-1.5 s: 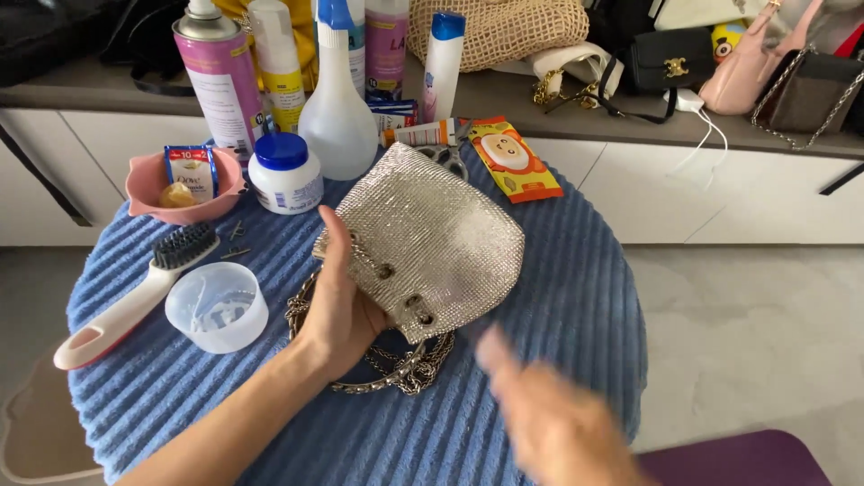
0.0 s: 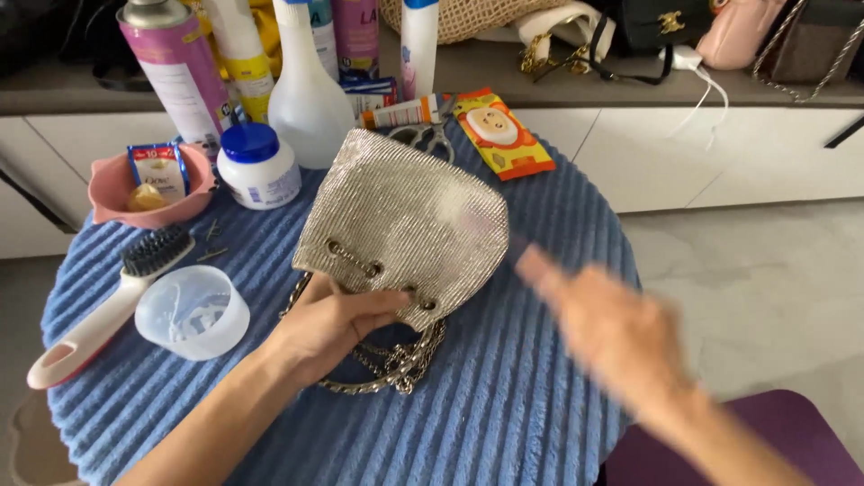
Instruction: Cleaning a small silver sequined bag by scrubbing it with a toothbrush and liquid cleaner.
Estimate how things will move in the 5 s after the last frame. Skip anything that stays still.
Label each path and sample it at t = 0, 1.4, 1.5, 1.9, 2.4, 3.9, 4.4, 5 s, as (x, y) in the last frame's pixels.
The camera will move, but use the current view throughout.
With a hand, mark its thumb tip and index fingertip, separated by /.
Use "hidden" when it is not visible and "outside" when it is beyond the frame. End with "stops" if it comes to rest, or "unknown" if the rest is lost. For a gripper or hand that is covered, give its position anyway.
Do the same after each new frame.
silver sequined bag: (402, 227) (403, 225) (399, 224) (403, 223) (399, 223) (387, 222) (389, 226) (387, 215)
purple and white toothbrush: (524, 254) (506, 206) (512, 214) (476, 264) (479, 211) (425, 213) (446, 187) (390, 228)
left hand: (406, 295)/(412, 274) (408, 296)/(410, 258) (408, 297)/(414, 262) (393, 276)/(400, 246) (397, 283)/(393, 243) (356, 247)/(369, 221) (343, 238)/(338, 247) (360, 263)/(350, 232)
right hand: (557, 291)/(532, 264) (542, 246)/(505, 207) (568, 247)/(522, 210) (496, 298)/(477, 256) (491, 262)/(467, 220) (456, 242)/(418, 205) (461, 222)/(429, 191) (450, 259)/(387, 220)

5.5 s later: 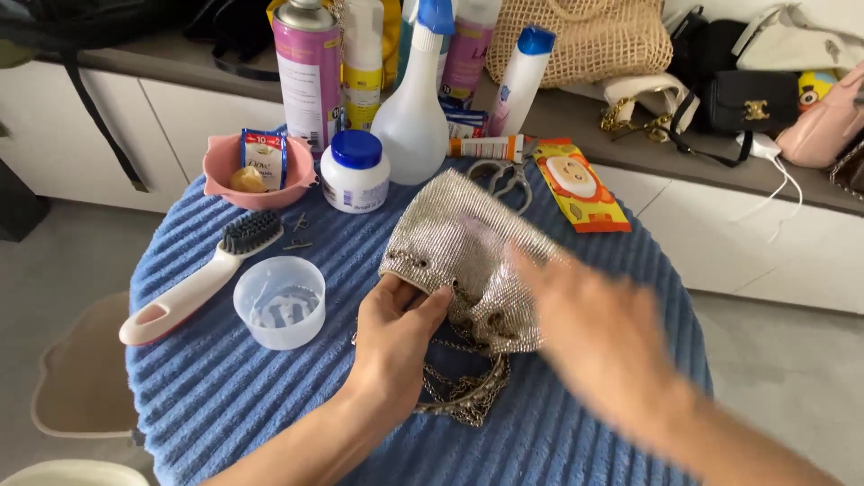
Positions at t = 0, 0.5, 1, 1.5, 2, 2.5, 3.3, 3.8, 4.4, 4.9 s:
silver sequined bag: (475, 259) (482, 265) (483, 264) (483, 265) (481, 267) (478, 267) (490, 264) (498, 259) (516, 252) (512, 254)
purple and white toothbrush: (516, 257) (569, 285) (588, 234) (622, 215) (632, 282) (571, 302) (681, 325) (625, 238) (612, 216) (633, 298)
left hand: (447, 289)/(442, 258) (448, 288)/(442, 256) (446, 290)/(440, 258) (447, 291)/(439, 257) (445, 292)/(441, 259) (462, 304)/(443, 269) (447, 261)/(449, 265) (500, 257)/(479, 242) (445, 205)/(493, 205) (430, 211)/(489, 206)
right hand: (557, 309)/(506, 257) (609, 313)/(562, 276) (635, 218)/(615, 245) (633, 224)/(609, 219) (677, 282)/(662, 281) (644, 367)/(579, 304) (702, 371)/(672, 315) (601, 287)/(623, 235) (604, 251)/(604, 212) (631, 348)/(632, 298)

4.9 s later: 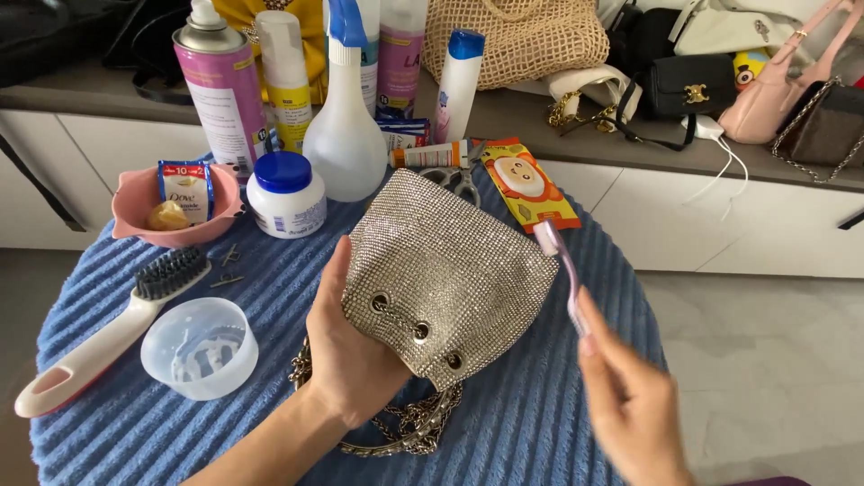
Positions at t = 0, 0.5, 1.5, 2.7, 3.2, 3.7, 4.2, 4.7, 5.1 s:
silver sequined bag: (443, 275) (441, 275) (432, 276) (428, 274) (420, 283) (435, 279) (422, 282) (426, 277) (430, 279)
purple and white toothbrush: (576, 305) (470, 388) (514, 251) (434, 323) (433, 242) (416, 183) (431, 192) (480, 239) (489, 249)
left hand: (346, 242)/(417, 226) (336, 245)/(411, 231) (325, 249)/(405, 233) (314, 270)/(371, 255) (404, 288)/(401, 248) (406, 323)/(419, 349) (310, 260)/(418, 234) (297, 248)/(403, 228) (303, 251)/(405, 235)
right hand: (579, 357)/(576, 304) (523, 425)/(487, 355) (527, 333)/(496, 265) (482, 335)/(427, 291) (430, 261)/(468, 276) (428, 205)/(453, 207) (445, 212)/(428, 191) (502, 283)/(472, 245) (519, 277)/(487, 237)

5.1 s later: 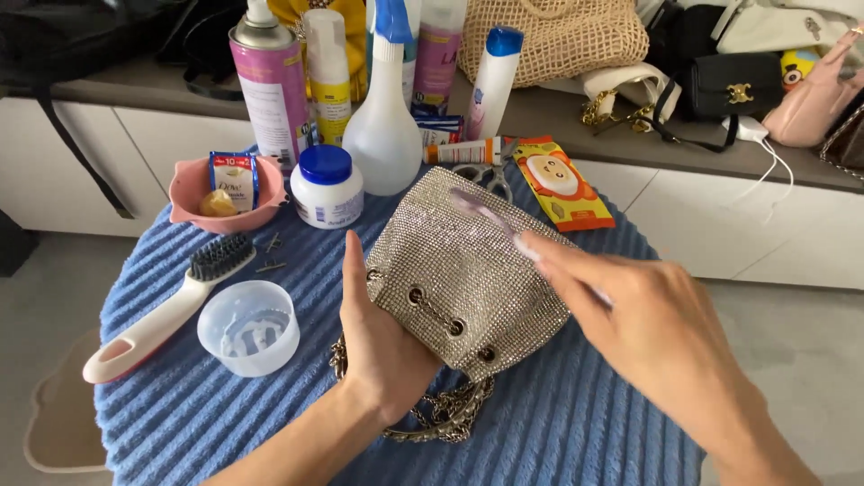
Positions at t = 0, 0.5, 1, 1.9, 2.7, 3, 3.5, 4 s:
purple and white toothbrush: (525, 243) (548, 222) (541, 170) (458, 144) (552, 218) (518, 250) (501, 296) (559, 269)
left hand: (347, 238)/(441, 227) (343, 237)/(443, 221) (384, 240)/(442, 227) (443, 278)/(459, 272) (450, 275)/(456, 266) (448, 282)/(450, 267) (386, 232)/(447, 228) (337, 225)/(440, 213)
right hand: (555, 271)/(524, 231) (572, 256)/(555, 215) (572, 217)/(557, 178) (461, 218)/(451, 153) (575, 239)/(542, 194) (563, 281)/(516, 236) (538, 331)/(497, 284) (575, 336)/(546, 274)

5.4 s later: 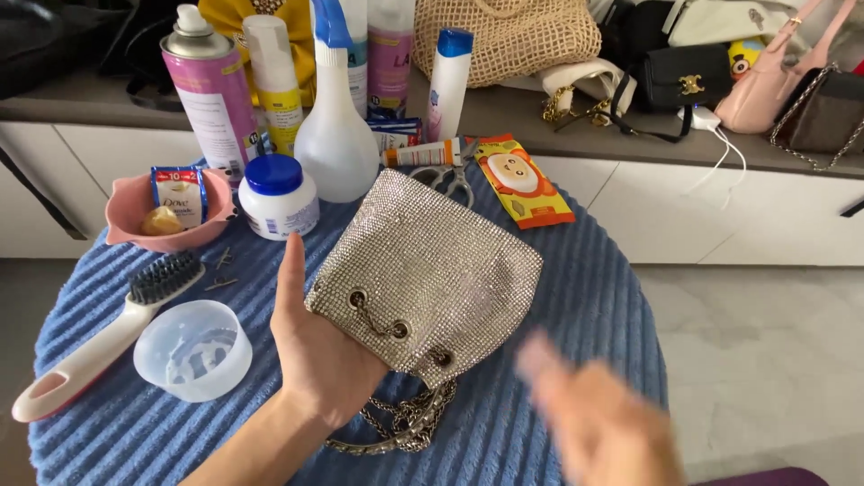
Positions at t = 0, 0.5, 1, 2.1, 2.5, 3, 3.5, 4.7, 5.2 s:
purple and white toothbrush: (533, 354) (481, 387) (462, 387) (441, 341) (513, 253) (429, 345) (427, 295) (535, 280) (526, 289)
left hand: (291, 242)/(388, 226) (285, 241)/(384, 226) (291, 243)/(384, 229) (298, 247)/(387, 229) (302, 245)/(390, 227) (309, 252)/(393, 236) (301, 254)/(394, 239) (289, 245)/(385, 233) (293, 241)/(394, 224)
right hand: (548, 382)/(538, 339) (516, 395)/(515, 389) (525, 414)/(480, 351) (496, 381)/(461, 307) (526, 331)/(497, 260) (495, 395)/(437, 302) (473, 350)/(421, 264) (547, 328)/(527, 272) (526, 326)/(526, 278)

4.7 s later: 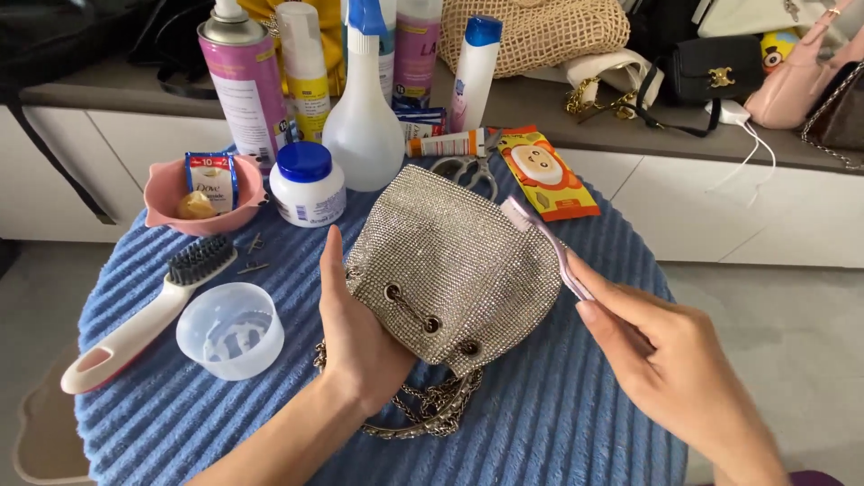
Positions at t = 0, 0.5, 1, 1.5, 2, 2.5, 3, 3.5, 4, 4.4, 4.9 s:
silver sequined bag: (454, 267) (455, 265) (464, 264) (453, 253) (419, 219) (423, 244) (410, 225) (391, 206) (448, 202) (418, 197) (401, 193)
purple and white toothbrush: (570, 274) (560, 283) (616, 251) (649, 255) (519, 240) (485, 301) (519, 226) (487, 247) (586, 169) (515, 182) (436, 269)
left hand: (330, 234)/(419, 224) (335, 229)/(428, 216) (475, 315)/(480, 264) (484, 322)/(482, 267) (310, 191)/(433, 183) (304, 207)/(430, 174) (222, 181)/(381, 134) (243, 174)/(361, 132) (292, 108)/(405, 90) (396, 253)/(393, 191) (367, 254)/(364, 214)
right hand: (581, 323)/(562, 266) (559, 320)/(560, 272) (604, 286)/(621, 235) (648, 290)/(656, 235) (527, 305)/(513, 253) (534, 332)/(509, 268) (525, 299)/(512, 229) (522, 305)/(501, 240) (595, 214)/(593, 150) (517, 237)/(512, 175) (471, 311)/(437, 245)

